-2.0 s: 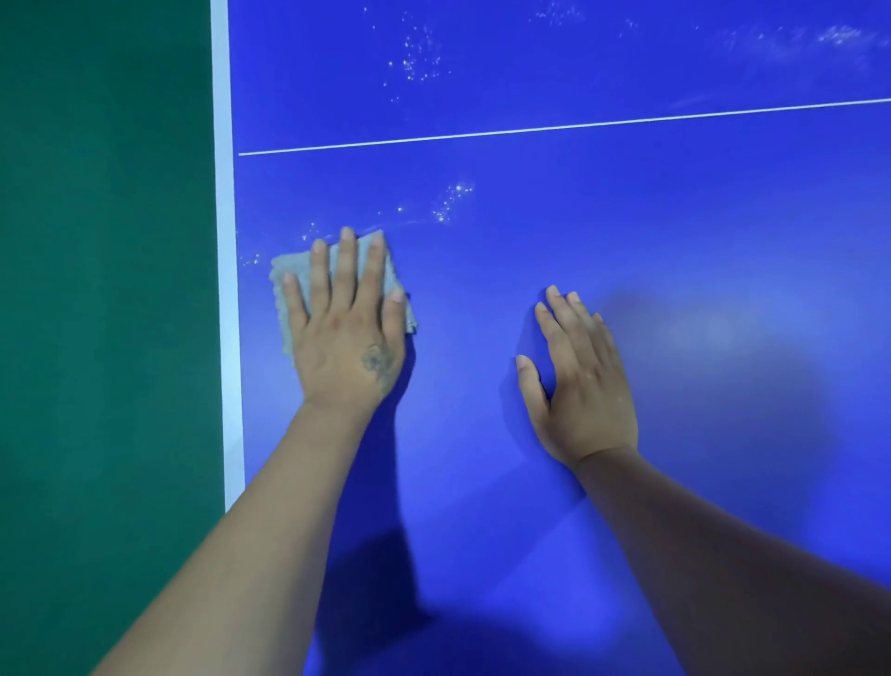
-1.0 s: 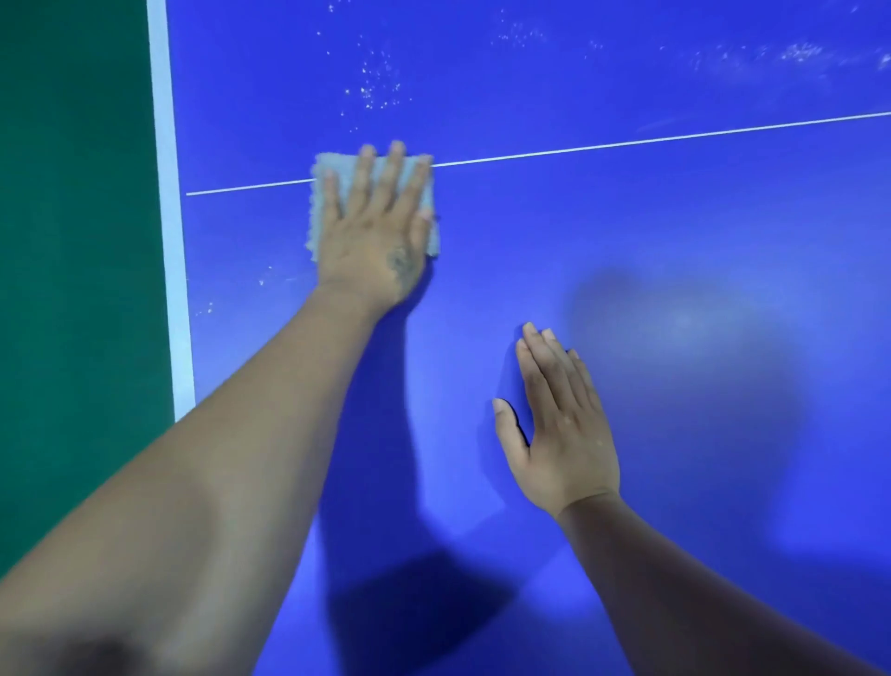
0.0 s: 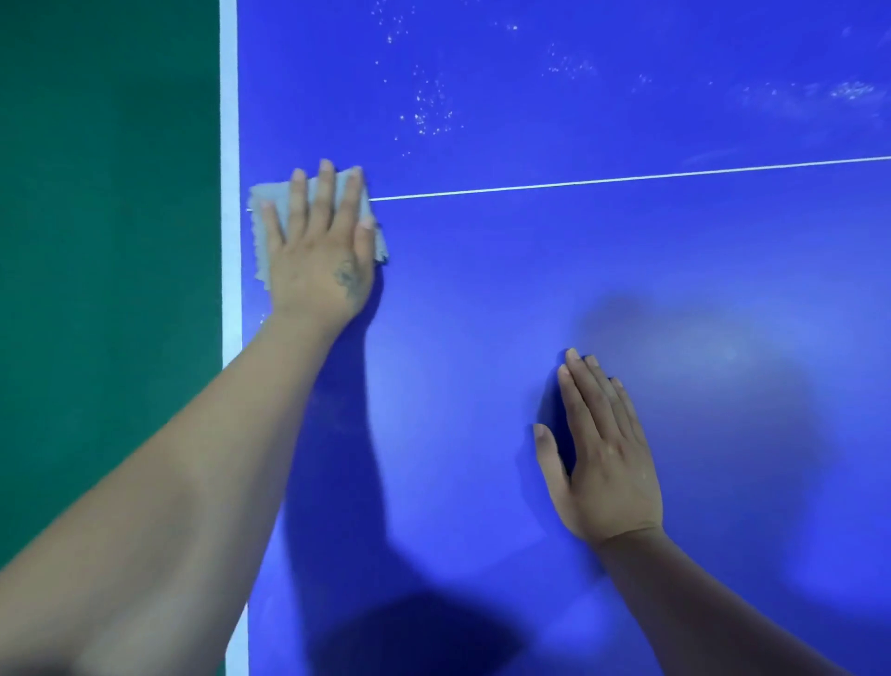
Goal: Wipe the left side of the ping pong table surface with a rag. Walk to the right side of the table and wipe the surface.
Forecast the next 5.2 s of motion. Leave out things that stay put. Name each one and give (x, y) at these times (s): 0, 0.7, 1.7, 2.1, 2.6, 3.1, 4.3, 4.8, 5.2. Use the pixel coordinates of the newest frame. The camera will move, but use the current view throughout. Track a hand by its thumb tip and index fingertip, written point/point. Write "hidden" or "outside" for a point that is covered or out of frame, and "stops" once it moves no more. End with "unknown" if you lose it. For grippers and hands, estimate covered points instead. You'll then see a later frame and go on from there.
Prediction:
light blue-gray rag: (316, 227) (323, 258) (281, 425) (411, 568) (282, 627) (358, 649) outside outside outside
left hand: (358, 222)/(345, 177) (369, 256)/(357, 208) (325, 424)/(311, 364) (467, 588)/(462, 516) (335, 614)/(300, 552) (426, 659)/(395, 584) outside outside unknown
right hand: (549, 423)/(574, 366) (549, 423)/(571, 365) (509, 598)/(528, 537) (509, 631)/(524, 568) (503, 637)/(524, 567) (515, 643)/(522, 567) outside outside outside

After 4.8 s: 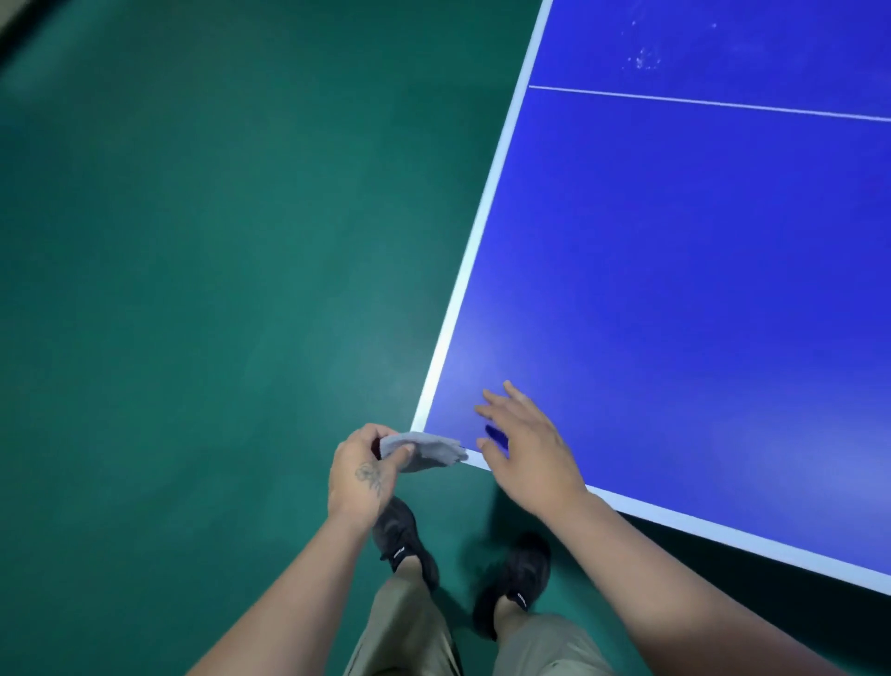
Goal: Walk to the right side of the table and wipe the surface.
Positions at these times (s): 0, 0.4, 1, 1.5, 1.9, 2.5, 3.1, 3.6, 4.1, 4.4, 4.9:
light blue-gray rag: (420, 449) (303, 381) (212, 247) (241, 82) outside outside outside outside outside outside outside
left hand: (411, 447)/(399, 449) (289, 389)/(281, 384) (115, 260)/(122, 238) (152, 90)/(145, 70) outside outside outside outside outside outside outside
right hand: (485, 434)/(478, 400) (313, 384)/(330, 385) (217, 247)/(225, 250) (246, 85)/(248, 87) outside outside outside outside outside outside outside

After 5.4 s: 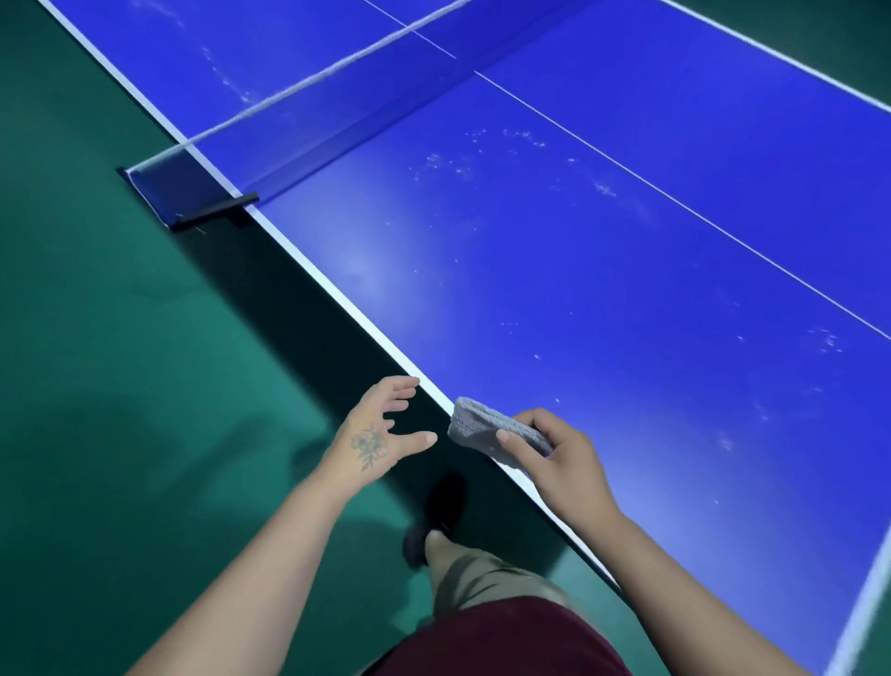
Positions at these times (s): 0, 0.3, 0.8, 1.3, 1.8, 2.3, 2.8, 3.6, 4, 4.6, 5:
light blue-gray rag: (498, 433) (425, 311) (338, 235) (275, 198) (309, 193) (333, 191) (332, 178) (386, 157) (433, 138) (436, 144) (449, 115)
left hand: (436, 441)/(422, 385) (349, 331)/(335, 286) (284, 229)/(281, 201) (272, 188)/(281, 179) (271, 178)/(284, 171) (292, 164)/(306, 157) (305, 136)/(316, 134) (348, 155)/(350, 133) (348, 158)/(351, 134) (387, 129)/(388, 110) (398, 126)/(401, 109)
right hand: (506, 435)/(513, 444) (429, 310)/(436, 318) (344, 233)/(346, 239) (282, 192)/(283, 201) (309, 188)/(325, 176) (314, 188)/(339, 175) (312, 178)/(335, 160) (369, 156)/(389, 141) (416, 128)/(442, 121) (419, 141)/(442, 127) (431, 106)/(454, 98)

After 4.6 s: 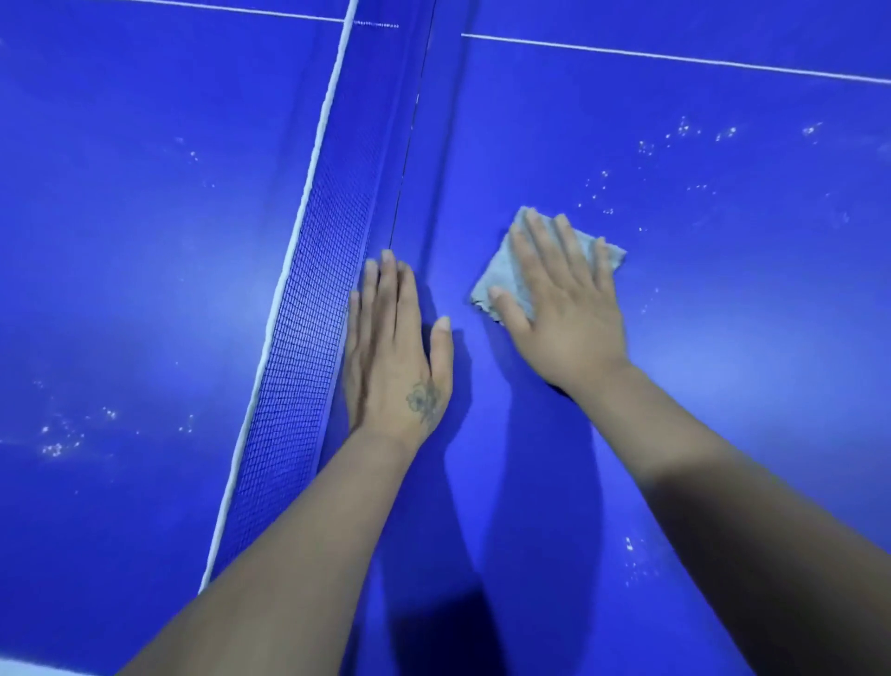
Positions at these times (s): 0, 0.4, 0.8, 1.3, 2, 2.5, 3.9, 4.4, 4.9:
light blue-gray rag: (547, 276) (502, 179) (543, 228) (487, 82) (582, 222) (569, 118) (663, 227) (685, 176) (647, 326)
left hand: (431, 319)/(392, 267) (437, 288)/(404, 236) (440, 291)/(406, 238) (445, 289)/(407, 237) (486, 217)/(455, 169) (503, 201)/(469, 147) (497, 197)/(471, 146) (498, 198)/(474, 152) (495, 320)/(472, 261)
right hand: (504, 290)/(526, 226) (455, 186)/(481, 131) (487, 238)/(526, 184) (433, 92)/(463, 44) (544, 223)/(582, 171) (521, 113)/(550, 61) (615, 221)/(654, 169) (638, 176)/(669, 118) (597, 325)/(631, 268)

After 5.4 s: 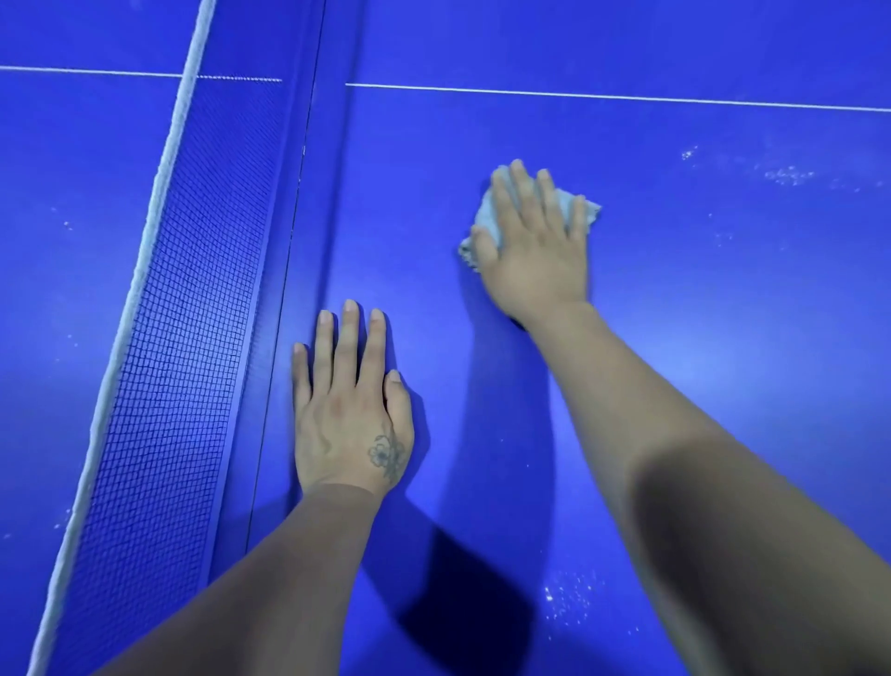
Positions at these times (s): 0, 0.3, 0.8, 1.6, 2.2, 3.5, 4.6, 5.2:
light blue-gray rag: (530, 230) (606, 334) (463, 207) (483, 305) (643, 387) (506, 434) (504, 448) (515, 612)
left hand: (386, 373)/(368, 313) (386, 373)/(365, 313) (385, 374)/(360, 314) (384, 375)/(360, 314) (388, 377)/(361, 317) (400, 566)/(366, 496) (379, 578)/(367, 494) (381, 579)/(368, 500)
right hand: (486, 229)/(508, 175) (557, 332)/(589, 273) (419, 208)/(433, 155) (433, 309)/(461, 251) (588, 376)/(630, 322) (451, 439)/(483, 375) (443, 462)/(475, 387) (456, 609)/(495, 537)

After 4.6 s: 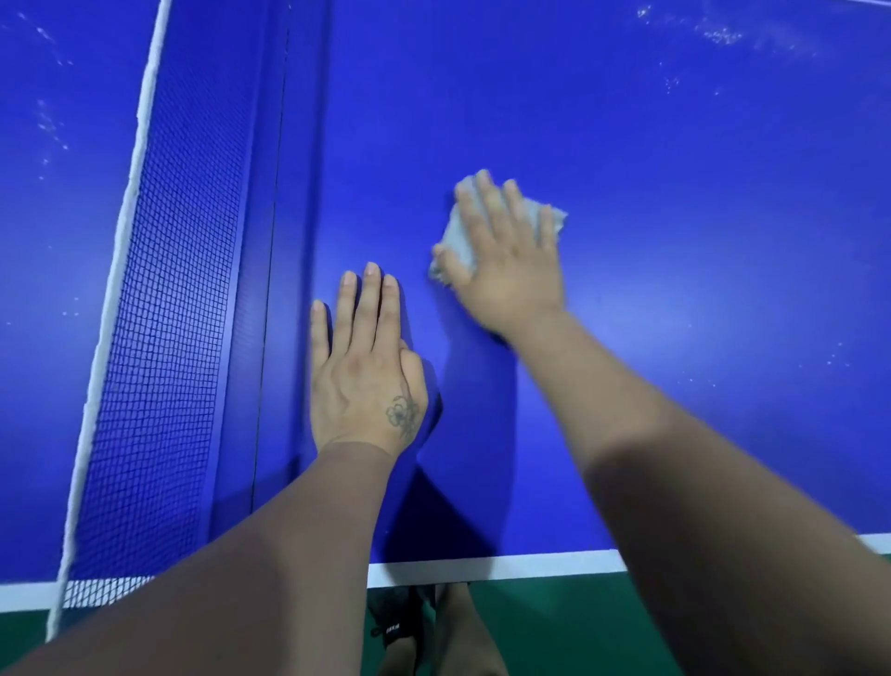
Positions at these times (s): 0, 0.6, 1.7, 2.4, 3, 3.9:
light blue-gray rag: (498, 241) (514, 365) (618, 478) (666, 366) (730, 255) (734, 213)
left hand: (394, 344)/(379, 277) (397, 339)/(380, 278) (513, 324)/(490, 271) (583, 279)/(563, 227) stops
right hand: (446, 249)/(470, 193) (463, 369)/(494, 308) (564, 485)/(593, 420) (634, 360)/(656, 309) (699, 239)/(727, 199) (701, 196)/(732, 162)

